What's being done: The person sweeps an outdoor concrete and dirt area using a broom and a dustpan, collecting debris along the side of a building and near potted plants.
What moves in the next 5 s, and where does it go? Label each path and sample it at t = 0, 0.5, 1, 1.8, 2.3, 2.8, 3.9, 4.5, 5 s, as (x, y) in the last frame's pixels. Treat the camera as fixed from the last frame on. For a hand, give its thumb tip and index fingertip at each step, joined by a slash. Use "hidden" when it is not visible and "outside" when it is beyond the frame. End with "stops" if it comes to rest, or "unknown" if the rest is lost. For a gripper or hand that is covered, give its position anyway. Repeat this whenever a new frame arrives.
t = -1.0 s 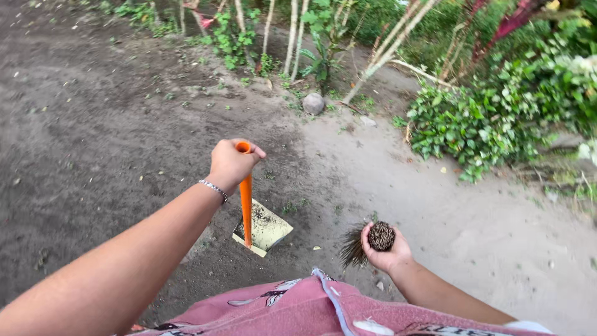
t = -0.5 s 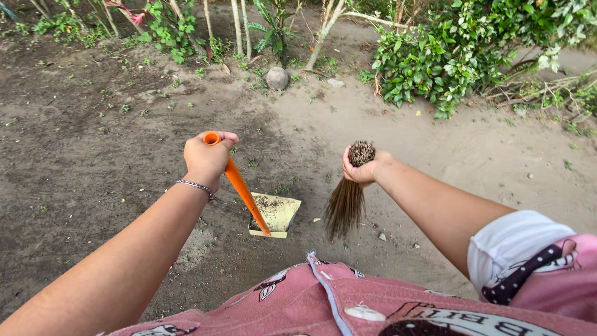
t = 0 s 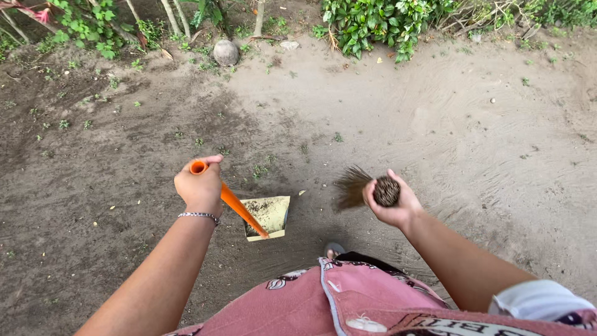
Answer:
yellow dustpan with orange handle: (257, 214) (284, 186) (253, 155) (252, 145) (275, 128) (286, 120) (182, 160) (155, 173) (151, 174)
brown stick broom: (369, 189) (455, 185) (425, 187) (398, 144) (356, 148) (389, 139) (244, 134) (201, 141) (267, 93)
left hand: (219, 161)/(220, 159) (235, 167)/(237, 167) (214, 144)/(216, 141) (226, 132)/(228, 133) (245, 114)/(247, 115) (243, 107)/(245, 107) (130, 163)/(134, 162) (133, 181)/(133, 180) (143, 176)/(142, 178)
right hand: (389, 174)/(377, 183) (483, 188)/(467, 187) (434, 179)/(427, 176) (408, 140)/(402, 146) (385, 146)/(372, 157) (384, 131)/(381, 138) (250, 128)/(249, 137) (196, 132)/(194, 138) (272, 79)/(267, 86)

